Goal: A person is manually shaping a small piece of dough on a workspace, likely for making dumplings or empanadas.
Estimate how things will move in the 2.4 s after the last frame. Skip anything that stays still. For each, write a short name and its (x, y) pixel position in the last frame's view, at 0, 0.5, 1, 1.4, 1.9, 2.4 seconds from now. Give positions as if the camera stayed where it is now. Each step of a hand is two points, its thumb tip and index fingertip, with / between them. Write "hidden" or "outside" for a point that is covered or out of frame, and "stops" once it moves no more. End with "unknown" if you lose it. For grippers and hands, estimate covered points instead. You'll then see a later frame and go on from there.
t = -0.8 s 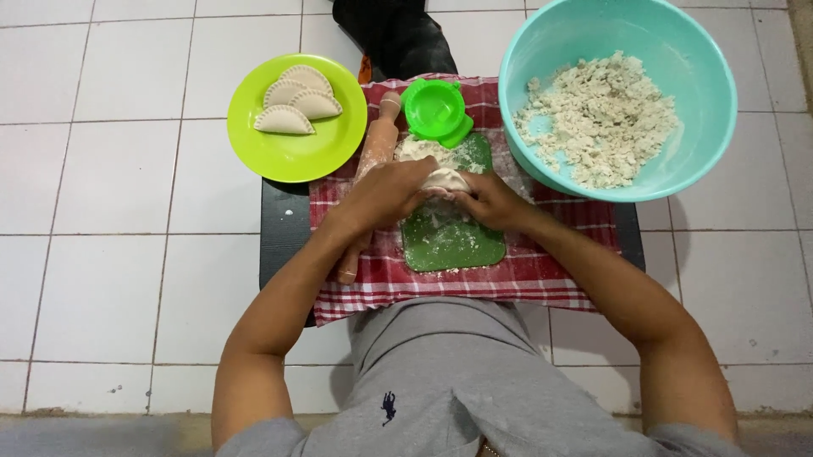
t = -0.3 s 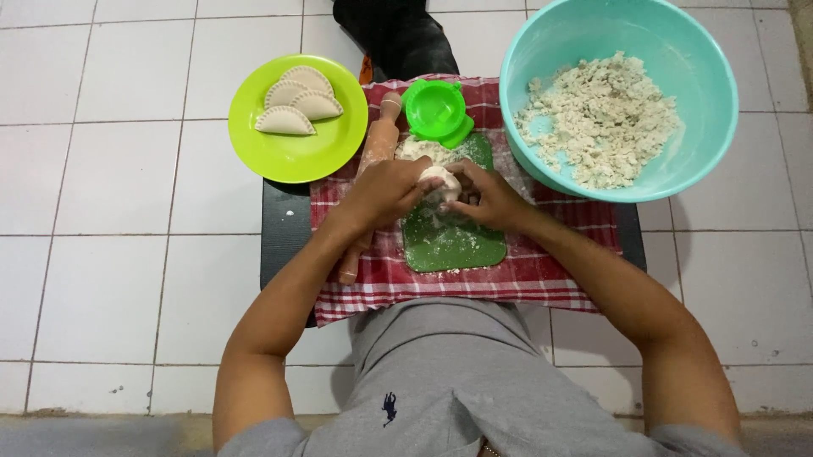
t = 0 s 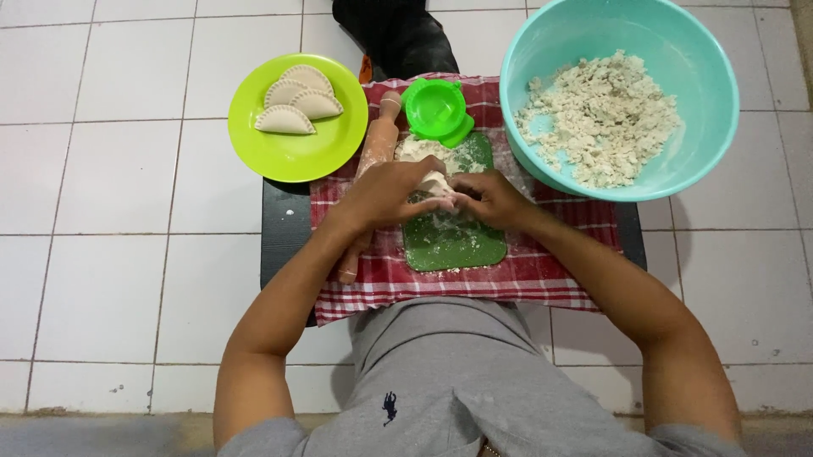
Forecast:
left hand: (445, 202)/(443, 174) (437, 187)/(434, 177) (437, 201)/(440, 175) (432, 189)/(431, 174) (434, 198)/(438, 178) (440, 203)/(441, 174)
right hand: (447, 195)/(445, 201) (448, 192)/(437, 185) (454, 180)/(442, 190) (444, 203)/(439, 179) (458, 179)/(441, 187) (449, 184)/(447, 196)

